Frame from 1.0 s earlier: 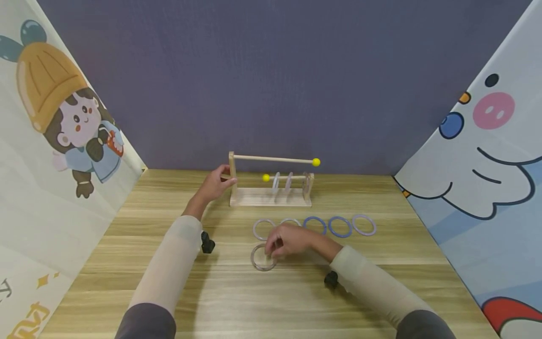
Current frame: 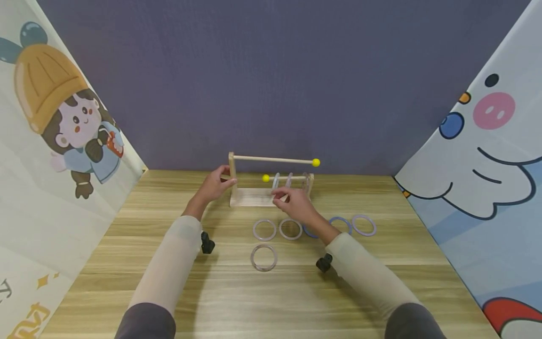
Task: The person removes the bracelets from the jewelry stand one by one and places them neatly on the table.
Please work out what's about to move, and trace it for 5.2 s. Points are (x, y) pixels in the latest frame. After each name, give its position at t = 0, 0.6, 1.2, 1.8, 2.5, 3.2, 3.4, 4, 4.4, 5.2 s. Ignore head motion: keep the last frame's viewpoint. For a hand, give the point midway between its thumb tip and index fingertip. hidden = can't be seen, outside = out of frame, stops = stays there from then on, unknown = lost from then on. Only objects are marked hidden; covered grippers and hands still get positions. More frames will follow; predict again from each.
white bracelet: (275, 186) (275, 186) (275, 186) (274, 185) (272, 185) (272, 185) (273, 184) (271, 183) (267, 183) (261, 186)
right hand: (274, 198) (278, 186) (275, 185) (274, 184) (271, 184) (274, 184) (274, 183) (272, 181) (267, 182) (262, 187)

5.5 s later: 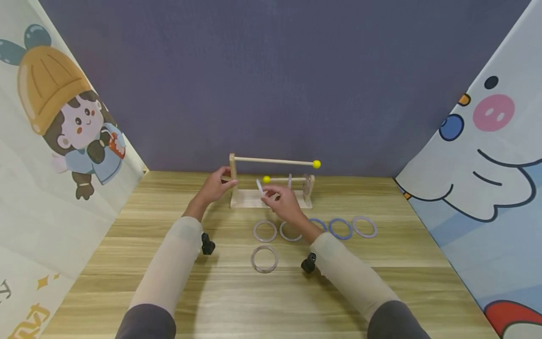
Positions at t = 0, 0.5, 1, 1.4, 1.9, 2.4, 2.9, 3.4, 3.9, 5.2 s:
white bracelet: (261, 191) (265, 202) (270, 217) (275, 228) (284, 244) (290, 253) (294, 258) stops
right hand: (263, 195) (268, 208) (276, 225) (281, 237) (292, 255) (299, 266) (304, 270) (304, 272) (300, 261) (294, 192)

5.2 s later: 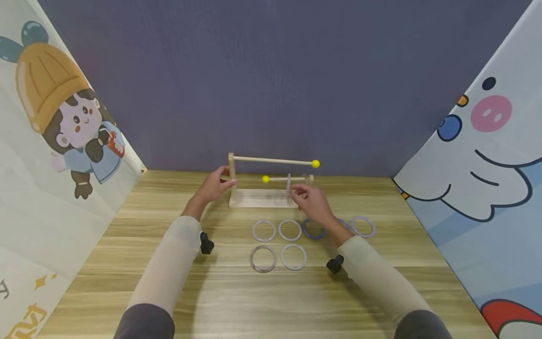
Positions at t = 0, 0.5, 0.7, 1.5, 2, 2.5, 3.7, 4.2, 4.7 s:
pale pink bracelet: (289, 187) (289, 187) (289, 187) (289, 187) (289, 187) (287, 186) (276, 185) (271, 185) (265, 188)
right hand: (293, 192) (293, 184) (292, 183) (290, 185) (290, 185) (289, 184) (277, 184) (271, 185) (268, 188)

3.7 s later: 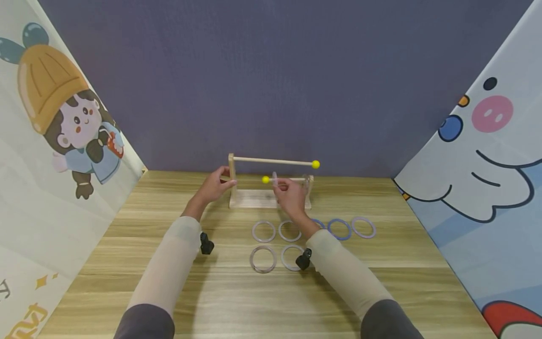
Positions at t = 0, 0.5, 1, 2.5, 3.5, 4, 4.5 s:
pale pink bracelet: (275, 186) (271, 185) (265, 188) (284, 210) (298, 229) (310, 239) (317, 247)
right hand: (276, 185) (270, 185) (267, 189) (286, 218) (304, 237) (313, 249) (322, 258)

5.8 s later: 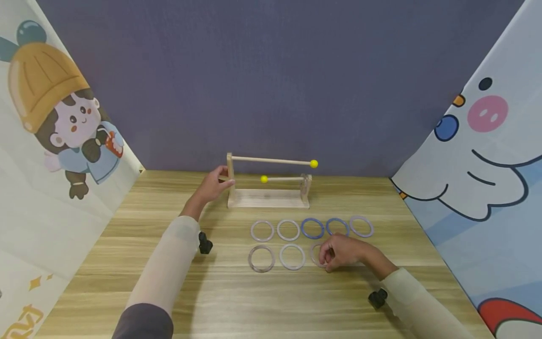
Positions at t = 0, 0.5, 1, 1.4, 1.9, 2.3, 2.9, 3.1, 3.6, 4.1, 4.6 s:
right hand: (329, 272) (327, 264) (320, 240) (317, 221) (315, 200) (312, 194) (308, 190) (308, 190) (306, 189) (303, 188) (300, 186)

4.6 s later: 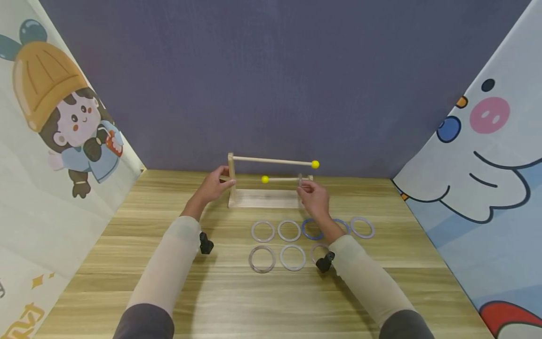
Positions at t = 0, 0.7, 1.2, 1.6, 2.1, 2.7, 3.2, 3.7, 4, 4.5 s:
translucent gray bracelet: (300, 187) (293, 186) (286, 185) (278, 185) (269, 185) (264, 188) (266, 192) (275, 196) (281, 199) (290, 203)
right hand: (301, 186) (293, 186) (287, 184) (280, 184) (270, 185) (265, 188) (270, 192) (276, 197) (281, 201) (290, 206)

